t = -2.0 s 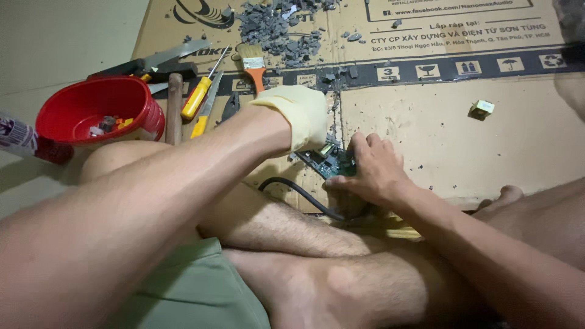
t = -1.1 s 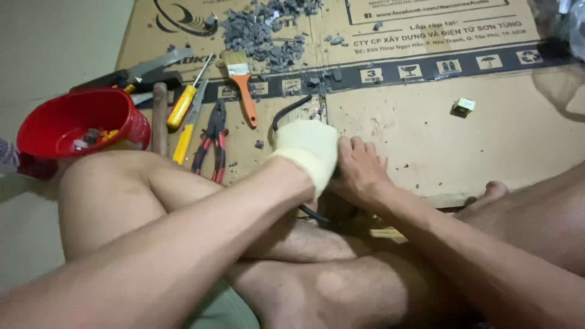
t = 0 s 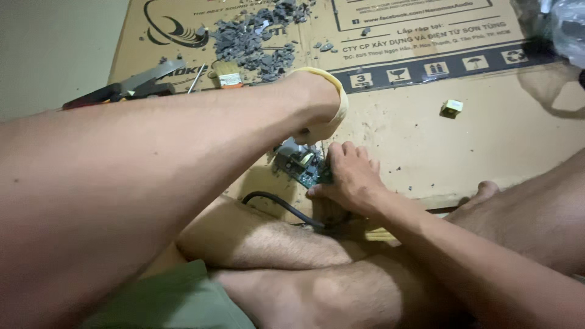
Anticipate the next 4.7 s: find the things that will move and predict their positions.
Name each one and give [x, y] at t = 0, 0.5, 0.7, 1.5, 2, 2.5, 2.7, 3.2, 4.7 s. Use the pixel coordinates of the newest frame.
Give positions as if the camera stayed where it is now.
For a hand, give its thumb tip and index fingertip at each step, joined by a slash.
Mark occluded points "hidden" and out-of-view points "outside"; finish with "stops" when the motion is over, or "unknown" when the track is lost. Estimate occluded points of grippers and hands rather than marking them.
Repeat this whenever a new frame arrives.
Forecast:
green circuit board with black cables: [306, 165] [312, 172] [314, 170] [298, 164] [299, 165] [299, 164] [300, 164] [318, 164] [311, 161]
left hand: [302, 139]/[305, 132] [307, 134]/[301, 142] [310, 139]/[304, 145] [297, 141]/[291, 137] [286, 135]/[290, 121] [296, 132]/[297, 117] [325, 123]/[324, 108] [309, 162]/[298, 152] [276, 174]/[284, 173]
right hand: [310, 194]/[331, 165] [313, 192]/[331, 164] [311, 193]/[332, 162] [310, 177]/[327, 163] [308, 176]/[326, 163] [309, 174]/[327, 163] [309, 179]/[325, 163] [311, 175]/[327, 162] [326, 139]/[319, 141]

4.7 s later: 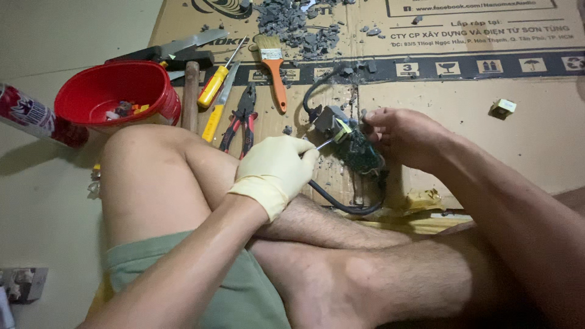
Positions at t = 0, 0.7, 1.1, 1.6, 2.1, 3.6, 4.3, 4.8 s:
thin metal screwdriver: [322, 145] [322, 150] [316, 138] [318, 129] hidden [322, 129] [327, 130] [324, 134]
left hand: [314, 151]/[319, 151] [314, 152]/[316, 155] [306, 143]/[309, 151] [310, 126]/[312, 134] [317, 109]/[319, 112] [324, 143]/[336, 146] [316, 137]/[322, 150] [311, 145]/[307, 154]
right hand: [368, 121]/[358, 124] [379, 91]/[391, 83] [343, 150]/[356, 126] [341, 161]/[355, 128] [336, 163]/[355, 133] [341, 156]/[353, 130] [336, 131]/[354, 111] [318, 120]/[329, 108]

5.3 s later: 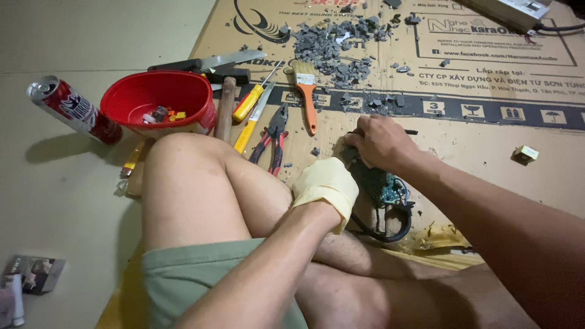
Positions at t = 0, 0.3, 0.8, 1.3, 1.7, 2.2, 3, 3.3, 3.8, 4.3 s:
green circuit board with black cables: [377, 177] [378, 175] [388, 187] [383, 185] [388, 187] [384, 187] [381, 184] [390, 195] [384, 183] [384, 185]
thin metal screwdriver: [351, 163] [349, 165] [364, 167] [360, 158] [361, 160] hidden hidden hidden hidden hidden
left hand: [345, 173]/[336, 178] [343, 174]/[338, 182] [358, 170]/[357, 183] [355, 164]/[361, 178] [359, 164]/[353, 171] [355, 172]/[357, 177] [360, 156]/[354, 156] [369, 156]/[363, 160] [369, 174]/[371, 182] [362, 156]/[353, 163]
right hand: [346, 138]/[361, 138] [345, 142]/[364, 137] [370, 170]/[375, 152] [366, 168]/[377, 148] [369, 158]/[379, 148] [375, 169]/[389, 166] [370, 171]/[387, 169] [373, 172]/[388, 164] [380, 172]/[388, 165] [373, 171]/[388, 167]

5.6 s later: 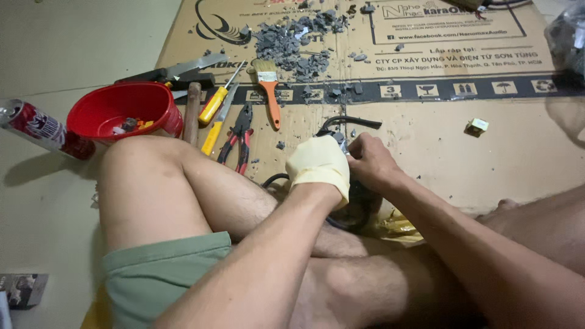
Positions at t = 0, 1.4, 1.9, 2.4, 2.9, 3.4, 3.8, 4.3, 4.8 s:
gray chunk of potting compound: hidden [336, 140] [339, 133] [354, 57] hidden hidden hidden hidden hidden
left hand: [338, 154]/[327, 153] [317, 162]/[318, 172] [321, 162]/[318, 170] [315, 164]/[320, 175] [317, 157]/[322, 165] [319, 171]/[327, 172] [320, 175]/[328, 173] [330, 170]/[339, 170] [321, 170]/[325, 166]
right hand: [341, 159]/[347, 153] [324, 145]/[337, 137] [334, 133]/[339, 128] [383, 50]/[370, 72] [334, 142]/[349, 140] [346, 171]/[354, 154] [345, 172]/[354, 155] [349, 168]/[355, 153] [343, 170]/[352, 155]

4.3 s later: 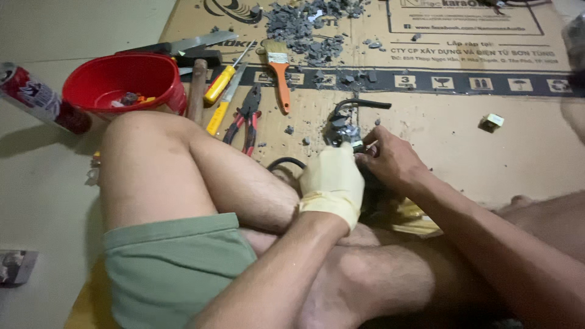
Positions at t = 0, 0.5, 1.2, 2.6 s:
left hand: [342, 158]/[350, 158] [332, 157]/[335, 154] [346, 153]/[351, 156] [339, 150]/[343, 157]

